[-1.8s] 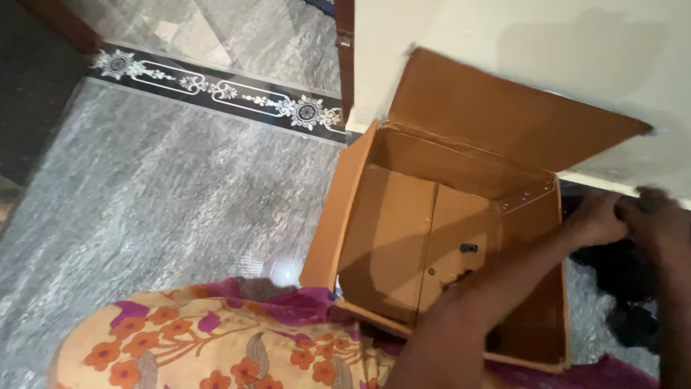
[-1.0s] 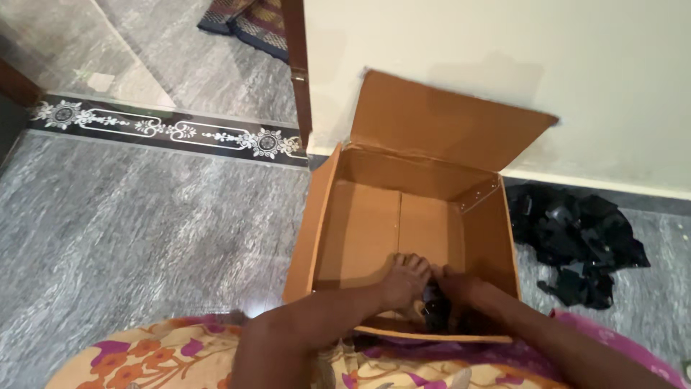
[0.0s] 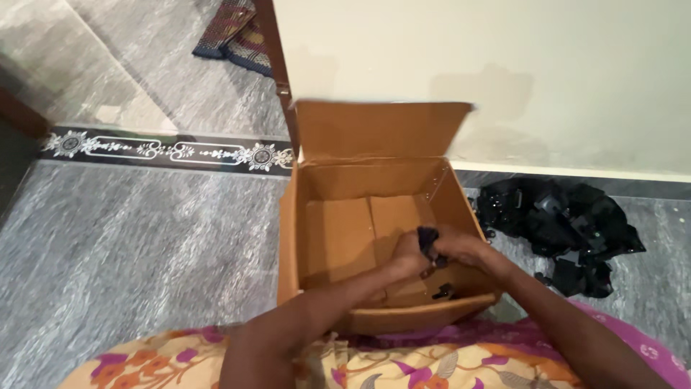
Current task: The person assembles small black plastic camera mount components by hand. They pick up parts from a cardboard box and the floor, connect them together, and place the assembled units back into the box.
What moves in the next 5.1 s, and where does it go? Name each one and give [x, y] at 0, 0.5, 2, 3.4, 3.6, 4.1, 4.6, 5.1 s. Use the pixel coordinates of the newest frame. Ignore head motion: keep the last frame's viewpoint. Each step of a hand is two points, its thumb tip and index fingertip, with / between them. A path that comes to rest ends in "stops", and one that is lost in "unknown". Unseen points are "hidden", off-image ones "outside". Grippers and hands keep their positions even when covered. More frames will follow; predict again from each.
open cardboard box: [380, 232] [380, 232] [376, 229] [376, 215] stops
handful of small black plastic parts: [430, 244] [517, 170] [482, 208] stops
black two-pronged buckle clip: hidden hidden hidden hidden hidden [505, 195] [441, 225] [449, 214]
left hand: [437, 257]/[435, 245] [511, 184]/[506, 174] [287, 211]/[283, 216] [374, 160]/[372, 159] [392, 182]/[388, 181] [404, 196]/[402, 183] [453, 176]/[448, 176] [447, 175]/[443, 181]
right hand: [430, 253]/[418, 240] [508, 183]/[502, 163] [454, 210]/[460, 199] [499, 183]/[500, 180] [484, 196]/[488, 180] [497, 192]/[499, 183] [449, 198]/[445, 197] [470, 193]/[455, 186]

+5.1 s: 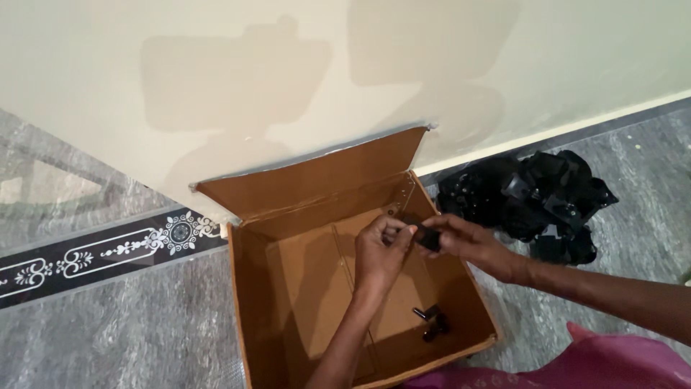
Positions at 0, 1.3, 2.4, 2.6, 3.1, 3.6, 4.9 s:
black two-pronged buckle clip: [425, 237] [376, 219] [375, 254] stops
left hand: [412, 228]/[409, 234] [365, 237]/[360, 241] outside/[473, 371] outside/[467, 379] [448, 295]/[441, 287] [428, 262]/[424, 254] [400, 283]/[400, 256]
right hand: [441, 239]/[424, 227] [465, 278]/[447, 268] [640, 312]/[645, 306] [634, 347]/[626, 324] [525, 272]/[526, 270] [461, 261]/[460, 257] [424, 280]/[410, 282]

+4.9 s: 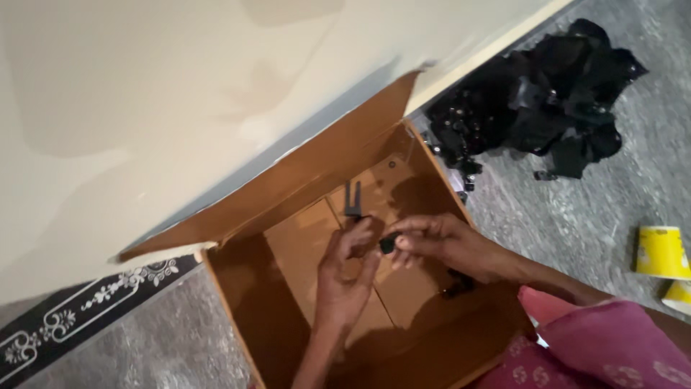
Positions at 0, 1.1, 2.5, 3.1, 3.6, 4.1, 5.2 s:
black thumb screw: [382, 244] [384, 209] [376, 239] [364, 242] [359, 220] stops
small black mount adapter: [390, 243] [403, 203] [390, 226] [371, 243] [366, 271] [366, 271] hidden
left hand: [376, 250]/[368, 219] [386, 218]/[393, 208] [385, 246]/[379, 245] [374, 242]/[377, 238] [337, 280]/[335, 260] [327, 281]/[320, 258] [475, 169]/[471, 143]
right hand: [401, 242]/[386, 244] [417, 215]/[402, 212] [401, 241]/[387, 227] [390, 247]/[381, 237] [500, 143]/[495, 140] [467, 185]/[462, 170] [524, 122]/[542, 86]

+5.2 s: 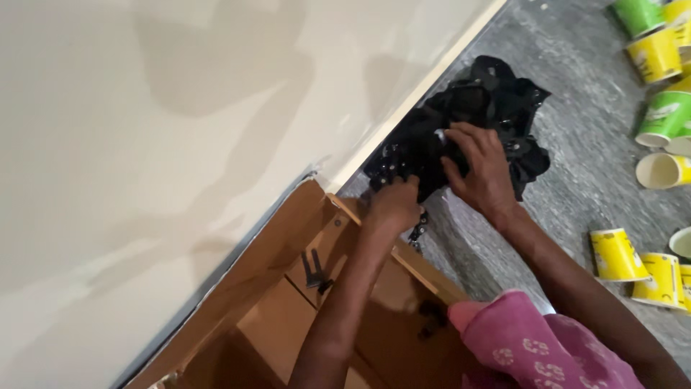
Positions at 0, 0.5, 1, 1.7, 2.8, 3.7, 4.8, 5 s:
black phone clamp mount with strap: [448, 146] [454, 131] [497, 113] [468, 133] [331, 311] [320, 323] stops
left hand: [422, 207]/[412, 184] [420, 191]/[412, 173] [426, 143]/[413, 127] [357, 301]/[359, 280] [323, 320]/[329, 294] [316, 354]/[308, 327] [320, 357]/[296, 322] [317, 364]/[299, 327]
right hand: [445, 163]/[448, 132] [468, 134]/[464, 120] [529, 99]/[529, 85] [481, 114]/[461, 108] [392, 358]/[366, 373] [324, 274]/[314, 265] [349, 304]/[346, 306] [346, 310]/[347, 311]

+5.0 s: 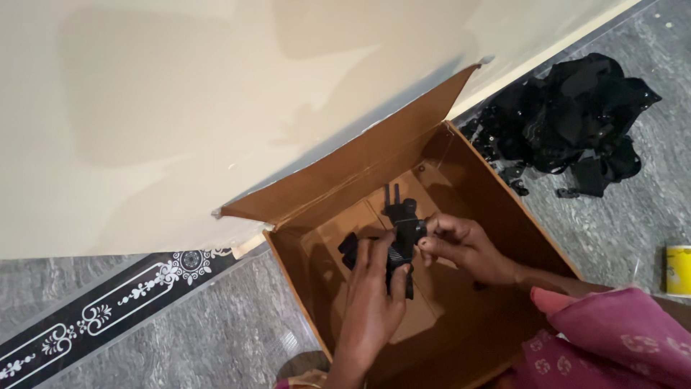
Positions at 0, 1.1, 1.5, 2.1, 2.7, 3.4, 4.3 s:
black phone clamp mount with strap: [397, 246] [396, 259] [406, 257] [391, 261] [369, 253] [380, 275] [407, 275]
left hand: [403, 268]/[394, 232] [399, 276]/[395, 247] [404, 273]/[398, 244] [396, 279]/[396, 247] [370, 253]/[362, 230] [386, 263]/[374, 231] [414, 290]/[407, 242]
right hand: [425, 243]/[425, 246] [423, 249]/[422, 227] [440, 226]/[426, 212] [420, 286]/[398, 255] [416, 301]/[414, 286] [433, 248]/[426, 229] [421, 280]/[413, 241]

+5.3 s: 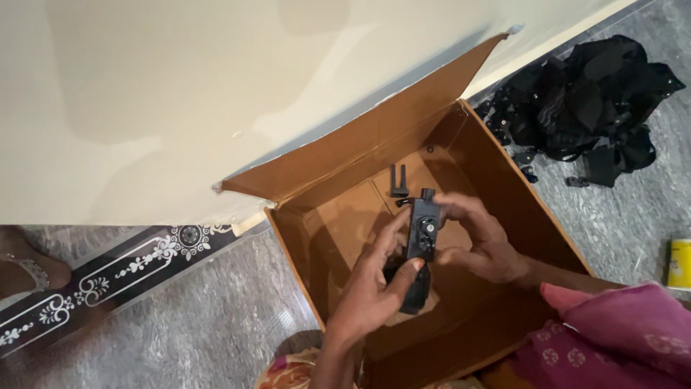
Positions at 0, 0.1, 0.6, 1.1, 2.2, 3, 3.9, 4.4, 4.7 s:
black phone clamp mount with strap: [419, 251] [417, 248] [427, 249] [423, 250] [434, 214] [416, 217] [404, 228] [427, 228] [431, 201]
left hand: [418, 266]/[409, 210] [415, 263]/[409, 208] [421, 271]/[423, 221] [421, 260]/[412, 212] [409, 251]/[401, 199] [403, 235]/[378, 198] [388, 226]/[399, 237] [417, 250]/[423, 229] [405, 243]/[396, 213]
right hand: [441, 254]/[438, 202] [458, 234]/[445, 191] [453, 213]/[436, 211] [461, 199]/[442, 197] [455, 217]/[444, 182] [443, 224]/[427, 194] [446, 232]/[427, 205] [443, 247]/[425, 218] [440, 220]/[431, 196]

